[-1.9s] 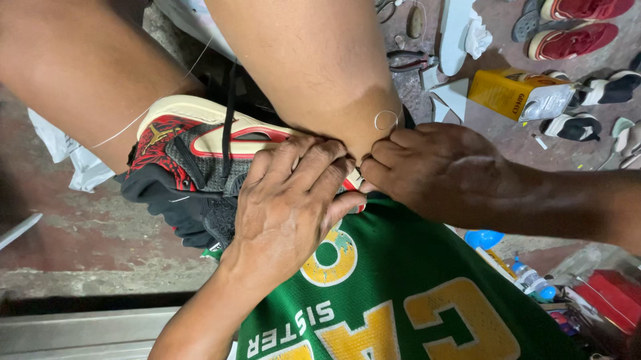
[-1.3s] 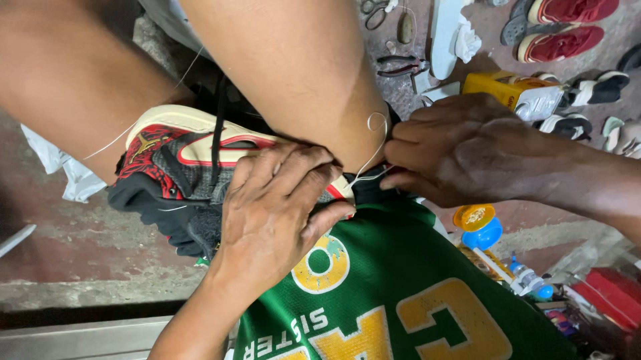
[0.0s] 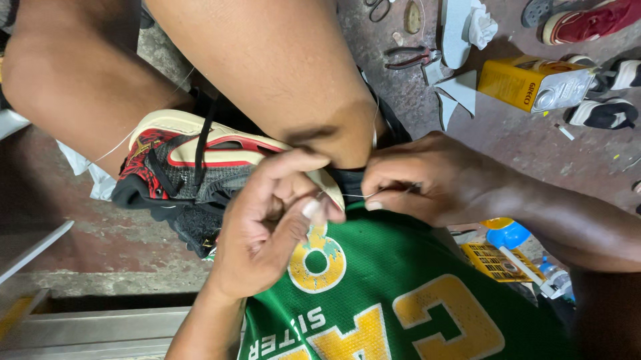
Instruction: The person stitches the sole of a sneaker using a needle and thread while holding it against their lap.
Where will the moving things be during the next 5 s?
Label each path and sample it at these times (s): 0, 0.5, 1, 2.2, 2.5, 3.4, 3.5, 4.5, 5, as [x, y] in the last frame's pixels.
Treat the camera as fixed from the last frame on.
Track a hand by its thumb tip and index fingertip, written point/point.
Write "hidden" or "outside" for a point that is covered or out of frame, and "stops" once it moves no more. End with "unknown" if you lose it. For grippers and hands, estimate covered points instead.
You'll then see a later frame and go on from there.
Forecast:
red, grey and cream sneaker: [220, 168] [224, 174] [222, 175] [246, 171] [247, 173] [248, 175] stops
stitching awl with yellowish handle: [413, 188] [419, 145] [425, 109] hidden hidden [377, 183] [377, 184] [371, 191] [362, 202]
white thread: [375, 110] [345, 197] [349, 165] [202, 196] [208, 196] [179, 232] [185, 223] [364, 185] [388, 149]
left hand: [314, 205]/[317, 162] [364, 223]/[334, 133] [359, 215]/[320, 123] [213, 228]/[160, 208] [197, 217]/[174, 209] [145, 225]/[162, 221] [153, 218]/[167, 214] [210, 228]/[208, 209] [230, 215]/[224, 202]
right hand: [376, 206]/[380, 197] [352, 169]/[360, 161] [431, 82]/[418, 77] [343, 207]/[346, 157] [349, 201]/[348, 154] [342, 211]/[344, 163] [340, 211]/[343, 163] [336, 214]/[331, 172] [327, 226]/[323, 180]

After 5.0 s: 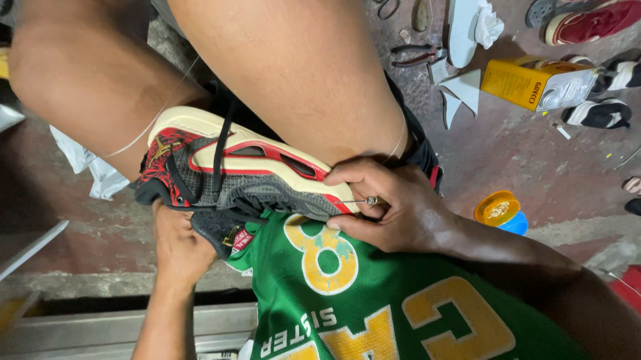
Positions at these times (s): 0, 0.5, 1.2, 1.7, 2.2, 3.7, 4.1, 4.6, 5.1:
red, grey and cream sneaker: [250, 174] [246, 171] [245, 172] [242, 180] [234, 183] [254, 173] [246, 172] [241, 169] [257, 172]
stitching awl with yellowish handle: [372, 201] [381, 186] [398, 158] [336, 194] hidden [354, 190] [334, 171] [308, 148] [353, 156]
white thread: [396, 148] [375, 158] [376, 128] [400, 143] [387, 134] [397, 136] [140, 153] [145, 153] [350, 135]
left hand: [233, 212]/[227, 199] [234, 197]/[228, 180] [242, 215]/[227, 172] [227, 217]/[205, 235] [227, 210]/[211, 205] [270, 216]/[265, 178] [265, 217]/[250, 166] [266, 211]/[257, 167] [252, 222]/[246, 181]
right hand: [335, 224]/[333, 177] [389, 232]/[364, 162] [379, 176]/[386, 194] [304, 191]/[323, 192] [319, 193]/[342, 197] [310, 196]/[336, 196] [317, 171]/[340, 176] [275, 150]/[301, 151] [366, 148]/[374, 164]

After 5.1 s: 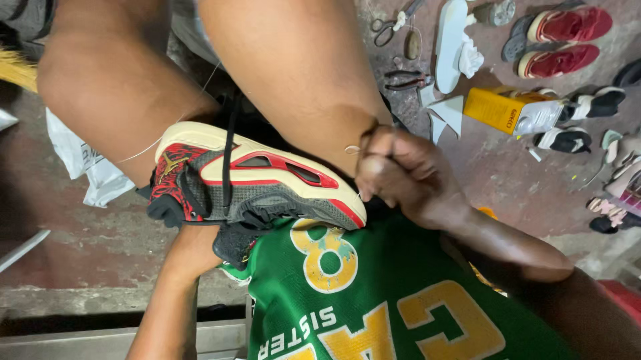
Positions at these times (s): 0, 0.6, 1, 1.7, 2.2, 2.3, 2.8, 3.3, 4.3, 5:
red, grey and cream sneaker: [255, 183] [250, 186] [264, 181] [253, 183] [256, 183] [256, 183] [253, 177] [252, 174] [252, 160] [246, 161]
stitching awl with yellowish handle: [356, 171] [412, 182] [412, 214] [382, 225] [361, 232] [360, 231] [359, 222] [351, 207] hidden hidden
white thread: [353, 150] [361, 169] [376, 176] stops
left hand: [250, 232]/[244, 192] [231, 234]/[221, 199] [266, 266]/[268, 195] [270, 246]/[272, 188] [278, 247]/[283, 189] [279, 249]/[286, 192] [276, 247]/[282, 190] [316, 216]/[313, 197] [311, 224]/[326, 208] [323, 217]/[328, 206]
right hand: [370, 163]/[376, 177] [379, 202]/[388, 199] [359, 247]/[364, 208] [417, 205]/[397, 187] [391, 239]/[367, 222] [392, 240]/[366, 224] [397, 238]/[365, 215] [399, 235]/[362, 202] [382, 234]/[356, 212] [366, 234]/[349, 202]

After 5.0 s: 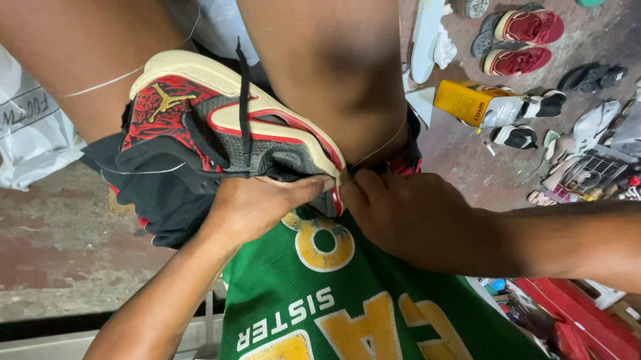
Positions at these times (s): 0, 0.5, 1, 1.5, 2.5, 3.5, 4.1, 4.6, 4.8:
red, grey and cream sneaker: [235, 130] [258, 143] [244, 132] [256, 127] [262, 119] [254, 153] [249, 155] [240, 156] [236, 154]
stitching awl with yellowish handle: hidden [369, 186] [420, 191] [420, 191] [420, 191] [377, 182] hidden hidden hidden
white thread: [381, 148] [381, 148] [177, 175] [258, 162] [159, 160] [390, 145] [383, 146] [378, 146] [376, 146]
left hand: [321, 198]/[324, 187] [190, 211]/[185, 199] [122, 192]/[103, 175] [205, 184]/[190, 194] [234, 169]/[233, 150] [259, 192]/[265, 155] [265, 181]/[271, 144] [262, 178]/[267, 140] [262, 176]/[266, 139]
right hand: [373, 214]/[357, 179] [391, 192]/[381, 183] [256, 232]/[190, 204] [303, 242]/[286, 232] [334, 219]/[290, 186] [419, 212]/[399, 192] [394, 200]/[381, 188] [380, 206]/[369, 190] [377, 205]/[375, 198]

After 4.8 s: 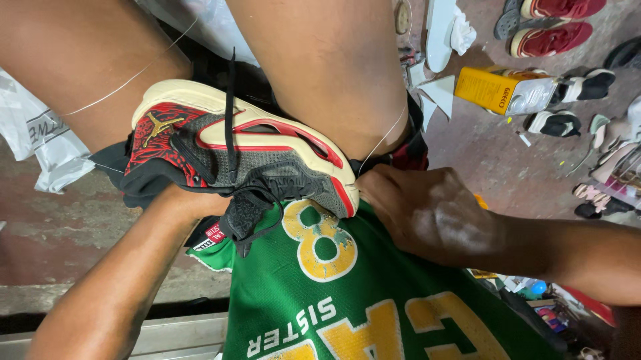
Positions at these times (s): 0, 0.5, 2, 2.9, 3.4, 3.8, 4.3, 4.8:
red, grey and cream sneaker: [240, 153] [240, 158] [250, 150] [232, 142] [231, 138] [234, 139] [245, 146] [259, 142]
stitching awl with yellowish handle: hidden hidden [390, 163] hidden hidden [414, 153] [423, 167] hidden
white thread: [383, 140] [381, 143] [381, 147] [391, 130] [361, 146] [381, 164] [393, 167] [396, 169]
left hand: [264, 174]/[267, 137] [262, 181]/[268, 145] [166, 217]/[167, 194] [369, 202]/[355, 152] [366, 202]/[354, 151] [369, 203]/[355, 151] [382, 171]/[376, 150] [359, 164]/[366, 141]
right hand: [376, 203]/[373, 196] [375, 196]/[368, 188] [429, 187]/[403, 164] [392, 187]/[400, 174] [385, 171]/[382, 155] [408, 176]/[420, 148] [406, 190]/[405, 159] [389, 199]/[383, 168]

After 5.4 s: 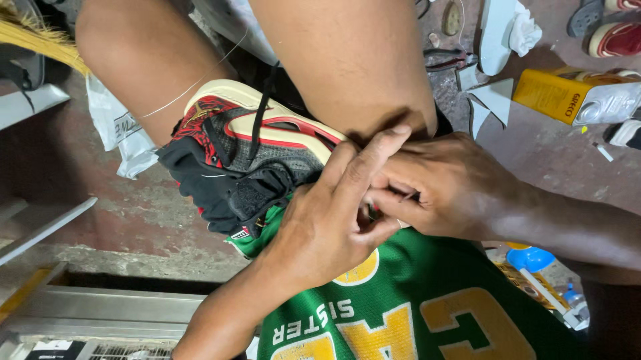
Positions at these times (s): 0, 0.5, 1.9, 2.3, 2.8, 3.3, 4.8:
red, grey and cream sneaker: [258, 150] [268, 153] [273, 155] [276, 156] [281, 155] [276, 167] [271, 167]
stitching awl with yellowish handle: hidden [611, 21] [401, 185] [402, 186] [408, 192] [394, 199] [409, 198]
white thread: [212, 176] [385, 212] [229, 196] [183, 175] [405, 175] [400, 158] [395, 172]
left hand: [398, 222]/[396, 123] [401, 228]/[384, 119] [236, 194]/[214, 210] [76, 171]/[67, 200] [250, 203]/[242, 198] [247, 195]/[232, 158] [277, 156]/[277, 125]
right hand: [374, 192]/[375, 180] outside [362, 215]/[368, 159] [365, 206]/[372, 165] [368, 216]/[373, 172] [363, 223]/[362, 170] [405, 240]/[394, 148]

